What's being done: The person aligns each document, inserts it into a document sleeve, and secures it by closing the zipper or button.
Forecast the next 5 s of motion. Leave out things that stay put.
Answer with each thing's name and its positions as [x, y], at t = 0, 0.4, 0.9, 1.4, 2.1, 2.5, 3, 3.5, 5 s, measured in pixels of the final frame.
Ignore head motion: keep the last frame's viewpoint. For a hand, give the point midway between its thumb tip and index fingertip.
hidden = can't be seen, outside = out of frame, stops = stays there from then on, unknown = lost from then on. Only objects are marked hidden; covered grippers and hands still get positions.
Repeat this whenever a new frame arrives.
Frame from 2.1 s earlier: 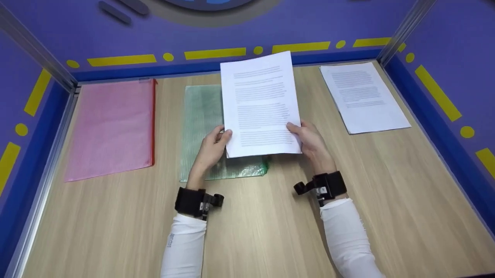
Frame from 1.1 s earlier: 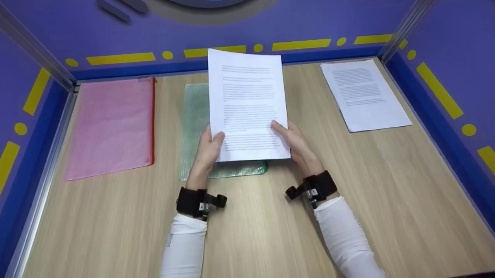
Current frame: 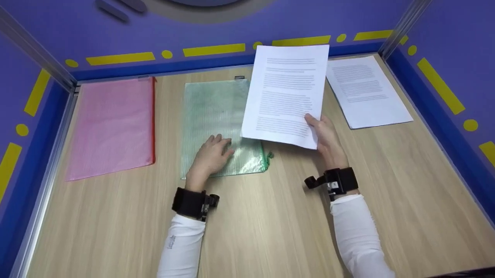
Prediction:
white printed document: [286, 96] [294, 94] [296, 95] [299, 95] [303, 97] [303, 97] [303, 99] [300, 100] [290, 109]
green mesh zipper sleeve: [222, 126] [221, 126] [213, 124] [210, 125] stops
left hand: [235, 147] [231, 153] [221, 149] [232, 147] [251, 147] [248, 148] [247, 148] [245, 141] [238, 138]
right hand: [307, 115] [313, 115] [315, 115] [318, 114] [323, 111] [322, 112] [323, 113] [318, 118] [313, 124]

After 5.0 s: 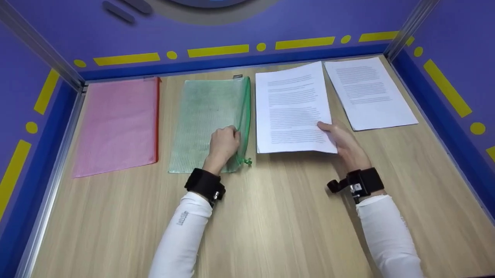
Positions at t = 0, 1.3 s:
white printed document: [293, 110] [283, 110]

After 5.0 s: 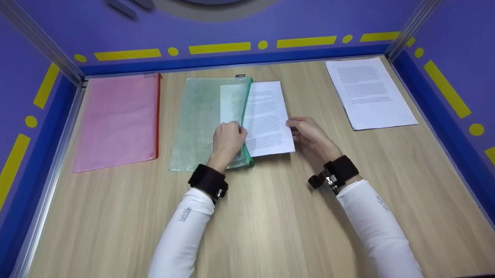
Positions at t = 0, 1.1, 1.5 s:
white printed document: [254, 118] [245, 120] [237, 120]
right hand: [287, 125] [281, 131] [272, 131]

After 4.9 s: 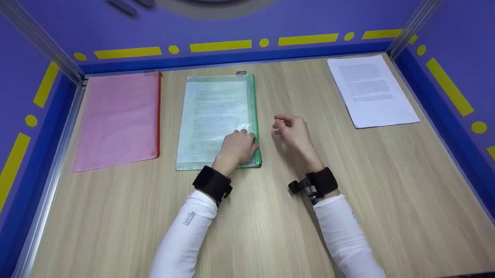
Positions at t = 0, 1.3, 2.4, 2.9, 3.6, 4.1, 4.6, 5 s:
left hand: [258, 148] [254, 163] [239, 125] [240, 132] [240, 134] [242, 137] [247, 139] [250, 141]
right hand: [279, 122] [289, 121] [277, 123] [263, 127] [246, 140] [248, 141] [258, 136] [261, 136]

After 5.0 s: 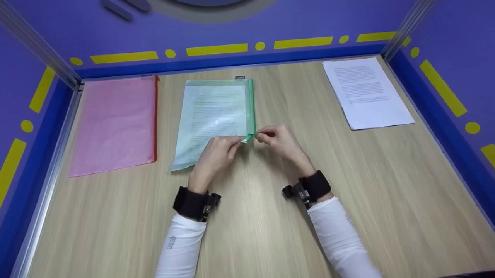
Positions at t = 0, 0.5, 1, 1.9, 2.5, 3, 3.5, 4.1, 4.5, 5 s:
white printed document: [213, 120] [218, 122] [238, 111] stops
green mesh zipper sleeve: [216, 121] [221, 123] [239, 112] stops
left hand: [247, 144] [249, 144] [235, 137] [218, 133] [211, 132] [204, 130] [200, 130] [193, 130] [194, 130] [203, 129]
right hand: [259, 139] [268, 135] [281, 130] [286, 128] [292, 127] [299, 126] [305, 125] [316, 124] [312, 120] [308, 118]

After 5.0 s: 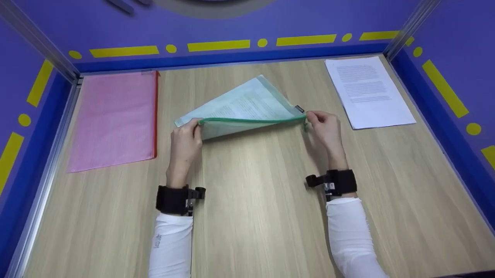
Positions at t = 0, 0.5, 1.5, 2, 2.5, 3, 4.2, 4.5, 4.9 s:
white printed document: [242, 107] [242, 105] [246, 106] [250, 109] [257, 110] [253, 105] [269, 109] [270, 113] [269, 115]
green mesh zipper sleeve: [242, 108] [243, 106] [248, 107] [253, 110] [260, 111] [256, 105] [271, 110] [272, 113] [272, 115]
left hand: [205, 126] [209, 126] [241, 139] [258, 152] [236, 136] [213, 124] [237, 130] [244, 137] [241, 143]
right hand: [310, 117] [285, 125] [280, 120] [273, 128] [281, 126] [284, 120] [307, 125] [311, 127] [311, 126]

